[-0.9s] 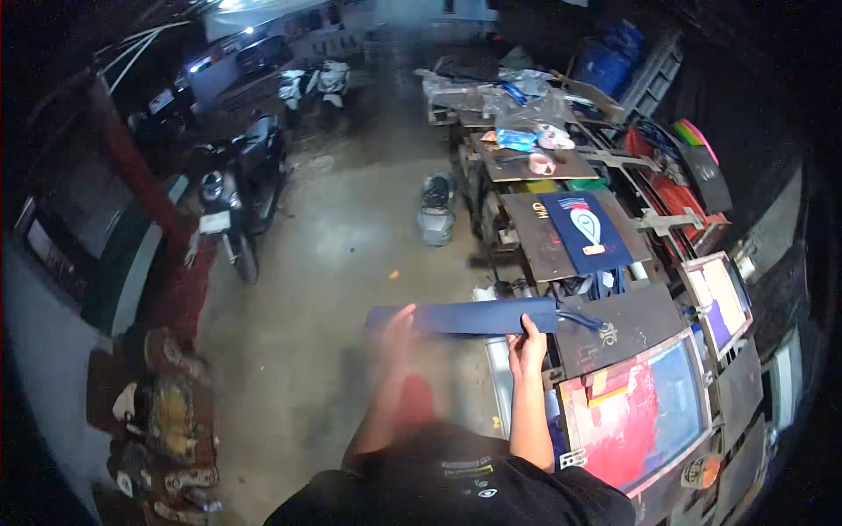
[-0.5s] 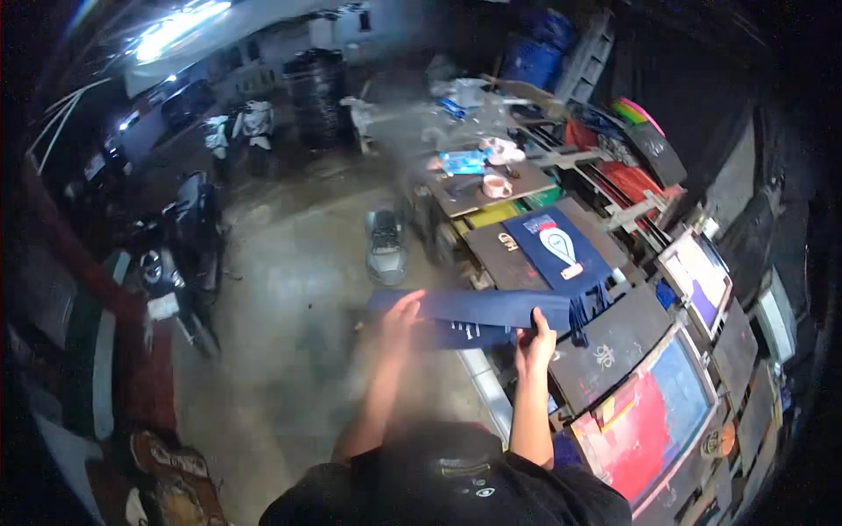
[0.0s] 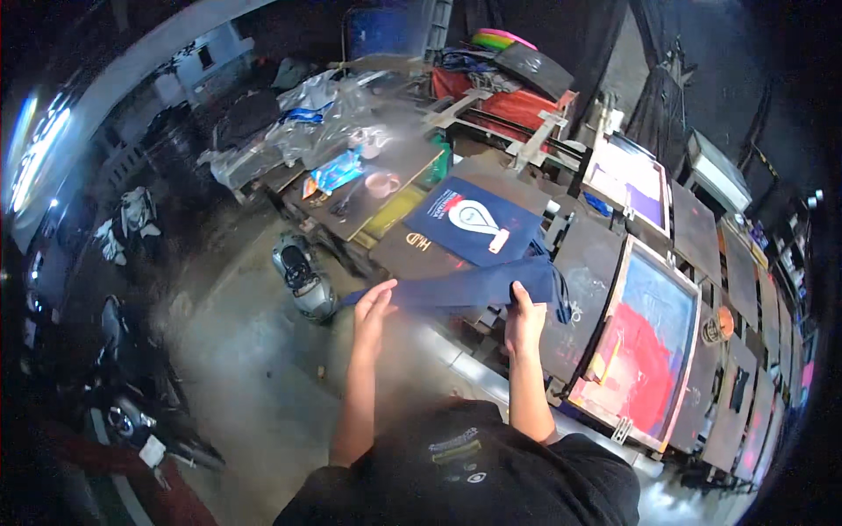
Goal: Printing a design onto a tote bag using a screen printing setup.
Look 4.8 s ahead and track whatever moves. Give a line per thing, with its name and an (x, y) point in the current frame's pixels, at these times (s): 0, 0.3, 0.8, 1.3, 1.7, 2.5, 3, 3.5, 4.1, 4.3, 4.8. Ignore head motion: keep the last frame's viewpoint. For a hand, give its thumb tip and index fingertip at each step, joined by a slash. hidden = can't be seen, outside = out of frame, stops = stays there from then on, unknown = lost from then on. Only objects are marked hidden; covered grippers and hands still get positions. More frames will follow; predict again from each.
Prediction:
navy printed tote bag: (454, 287) (474, 261) (488, 216) (487, 181) (483, 226) (480, 226) (478, 222) (479, 221) (478, 223) (479, 229) (476, 238)
left hand: (385, 293)/(393, 284) (406, 265)/(413, 250) (452, 185)/(459, 180) (439, 197)/(447, 192) (440, 238)/(444, 234) (437, 241)/(440, 235) (434, 235)/(437, 229) (435, 236)/(436, 230) (432, 247)/(428, 234) (427, 245)/(425, 232) (423, 249)/(423, 230)
right hand: (517, 285)/(526, 270) (539, 274)/(544, 263) (554, 231)/(554, 225) (530, 234)/(534, 229) (511, 290)/(517, 294) (512, 288)/(518, 292) (513, 283)/(518, 285) (510, 277)/(519, 279) (524, 253)/(548, 251) (516, 257)/(534, 259) (548, 281)/(535, 278)

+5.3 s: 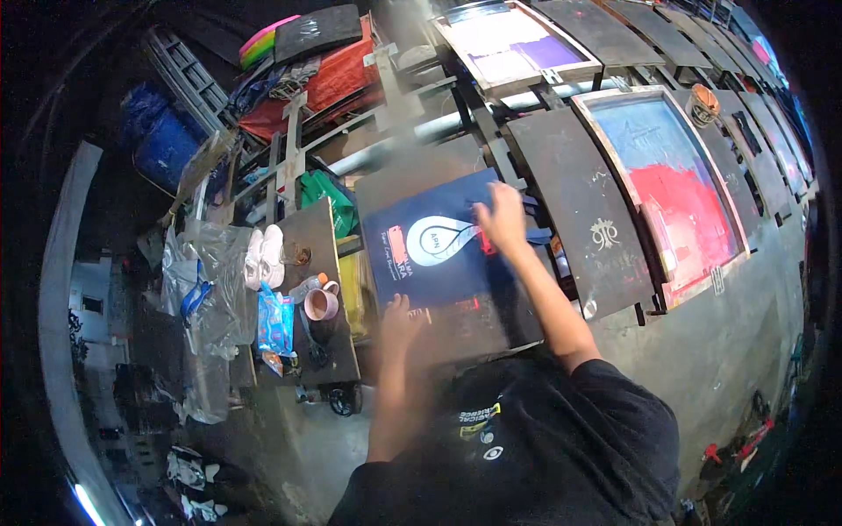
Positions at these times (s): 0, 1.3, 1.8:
left hand: (424, 315)/(403, 295) (441, 312)/(416, 289) (438, 312)/(408, 292)
right hand: (481, 209)/(492, 188) (433, 280)/(433, 248) (464, 329)/(468, 315)

